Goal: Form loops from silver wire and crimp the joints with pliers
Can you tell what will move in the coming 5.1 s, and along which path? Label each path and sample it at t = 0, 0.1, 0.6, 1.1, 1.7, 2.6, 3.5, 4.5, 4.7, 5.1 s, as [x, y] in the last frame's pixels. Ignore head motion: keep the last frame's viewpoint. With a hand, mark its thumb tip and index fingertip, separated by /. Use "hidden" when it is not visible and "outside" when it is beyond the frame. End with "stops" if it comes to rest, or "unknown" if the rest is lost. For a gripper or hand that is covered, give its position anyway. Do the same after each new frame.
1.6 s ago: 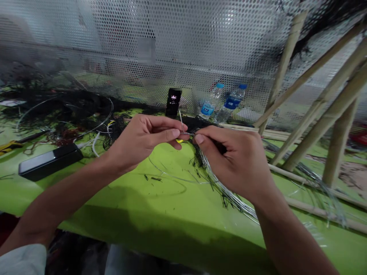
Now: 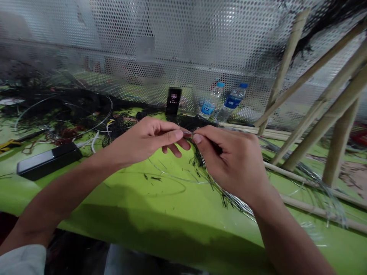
silver wire loop: [182, 158] [183, 159] [183, 157] [183, 159] [177, 153] [181, 157] [177, 165] [181, 158] [182, 158] [179, 165]
left hand: [186, 135]/[195, 140] [187, 134]/[198, 136] [181, 136]/[191, 134] [191, 149]/[173, 156] [186, 131]/[183, 146] [181, 122]/[184, 137] [177, 142]/[170, 150] [183, 128]/[188, 129] [179, 136]/[186, 133] [190, 141]/[171, 155]
right hand: [197, 136]/[194, 148] [198, 136]/[195, 150] [199, 136]/[196, 149] [197, 144]/[196, 159] [196, 136]/[193, 145] [205, 135]/[201, 144] [196, 144]/[202, 159] [203, 134]/[202, 147] [203, 138]/[202, 151] [200, 146]/[196, 155]

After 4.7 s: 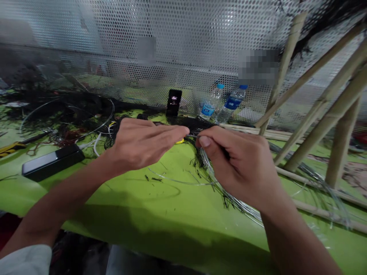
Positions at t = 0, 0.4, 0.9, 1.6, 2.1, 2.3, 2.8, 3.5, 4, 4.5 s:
silver wire loop: [182, 159] [180, 165] [181, 167] [178, 159] [169, 160] [177, 164] [186, 166] [165, 186] stops
left hand: [179, 137]/[187, 134] [190, 142]/[172, 156] [180, 144]/[173, 151] [169, 127]/[165, 129] [150, 134]/[152, 136] [151, 135]/[153, 138] [152, 138]/[154, 141] [138, 131]/[137, 132] [93, 103]/[93, 96] [94, 104]/[100, 97]
right hand: [203, 139]/[203, 152] [201, 147]/[197, 156] [196, 145]/[204, 160] [200, 144]/[199, 149] [199, 164]/[195, 168] [213, 153]/[207, 156] [224, 156]/[217, 148] [192, 177]/[187, 169] [194, 171]/[196, 179] [202, 172]/[193, 178]

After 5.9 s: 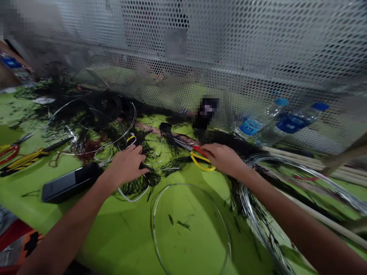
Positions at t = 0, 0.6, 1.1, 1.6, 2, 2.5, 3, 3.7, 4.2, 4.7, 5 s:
silver wire loop: [192, 231] [192, 231] [192, 231] [192, 231] [184, 217] [180, 207] [198, 210] [197, 211] [197, 217] [201, 221] [198, 221]
short thin binding wire: hidden [187, 141] [207, 128] [238, 157] [266, 264] outside [217, 254] [206, 246] [207, 273] [210, 258] [212, 256]
left hand: [147, 167]/[140, 164] [145, 169]/[138, 164] [147, 168]/[140, 163] [164, 212]/[170, 191] [186, 272]/[188, 274] [199, 258]/[197, 257] outside/[208, 259] [215, 267]/[214, 262] [213, 269]/outside outside outside
right hand: [205, 152]/[200, 150] [198, 138]/[196, 140] [226, 115]/[222, 117] [261, 150]/[256, 149] outside outside outside outside outside outside outside

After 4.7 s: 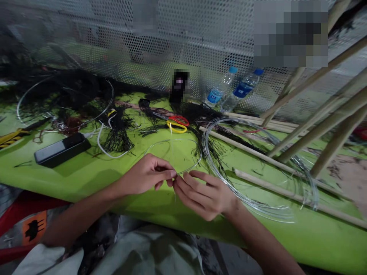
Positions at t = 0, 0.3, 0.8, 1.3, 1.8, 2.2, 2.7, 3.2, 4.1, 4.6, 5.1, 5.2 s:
silver wire loop: [171, 157] [169, 156] [170, 159] [168, 160] [169, 166] [169, 164] [168, 163] [170, 160] [162, 156] [168, 155] [166, 151] [165, 150]
short thin binding wire: [173, 168] [174, 168] [177, 211] [182, 206] [180, 200] [180, 212] [173, 196] [175, 176] [174, 159] [177, 158] [175, 164] [174, 160]
left hand: [179, 176]/[175, 182] [182, 178]/[174, 184] [181, 179]/[176, 185] [175, 183]/[175, 182] [172, 187]/[174, 189] [169, 186]/[172, 188] [169, 185]/[168, 189] [171, 185]/[168, 187] [175, 166]/[176, 167] [178, 167]/[179, 168] [175, 171]/[178, 172] [172, 163]/[175, 165]
right hand: [181, 192]/[174, 186] [180, 193]/[173, 189] [183, 194]/[176, 191] [184, 197]/[179, 195] [180, 199]/[180, 203] [180, 198]/[178, 202] [178, 194]/[171, 185] [177, 184]/[175, 183] [175, 174]/[175, 174] [177, 168]/[179, 172] [172, 163]/[173, 168] [172, 160]/[172, 163]

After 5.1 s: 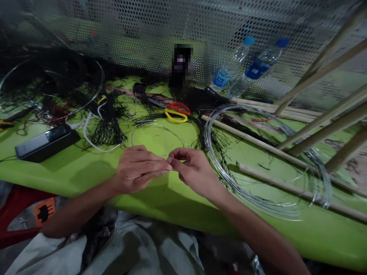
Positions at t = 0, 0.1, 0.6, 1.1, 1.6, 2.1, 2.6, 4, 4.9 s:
silver wire loop: [161, 145] [159, 144] [163, 143] [172, 130] [168, 135] [167, 136] [167, 136] [175, 140] [170, 138]
short thin binding wire: [170, 160] [168, 156] [173, 95] [184, 82] [186, 103] [183, 110] [183, 105] [194, 111] [184, 104]
left hand: [170, 170]/[173, 171] [166, 160]/[169, 162] [181, 109]/[180, 109] [194, 97]/[196, 99] [191, 101]/[191, 105] [190, 99]/[188, 106] [190, 101]/[190, 106] [192, 117]/[184, 132] [182, 113]/[178, 129]
right hand: [167, 158]/[168, 164] [167, 156]/[167, 159] [182, 137]/[176, 138] [197, 123]/[188, 129] [193, 131]/[186, 138] [184, 133]/[185, 126] [186, 130]/[186, 128] [193, 113]/[195, 123] [188, 130]/[175, 119]

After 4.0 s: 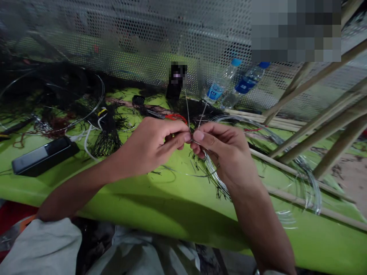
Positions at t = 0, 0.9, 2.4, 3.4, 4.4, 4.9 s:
short thin binding wire: [192, 130] [183, 123] [186, 140] [187, 128] [182, 128] [190, 128]
left hand: [190, 135]/[183, 147] [181, 131]/[178, 145] [187, 130]/[180, 142] [186, 132]/[179, 144] [183, 133]/[173, 146] [186, 136]/[179, 147]
right hand: [191, 131]/[193, 140] [186, 145]/[176, 138] [184, 142]/[182, 140] [192, 143]/[184, 140] [185, 148]/[179, 151] [186, 138]/[189, 147]

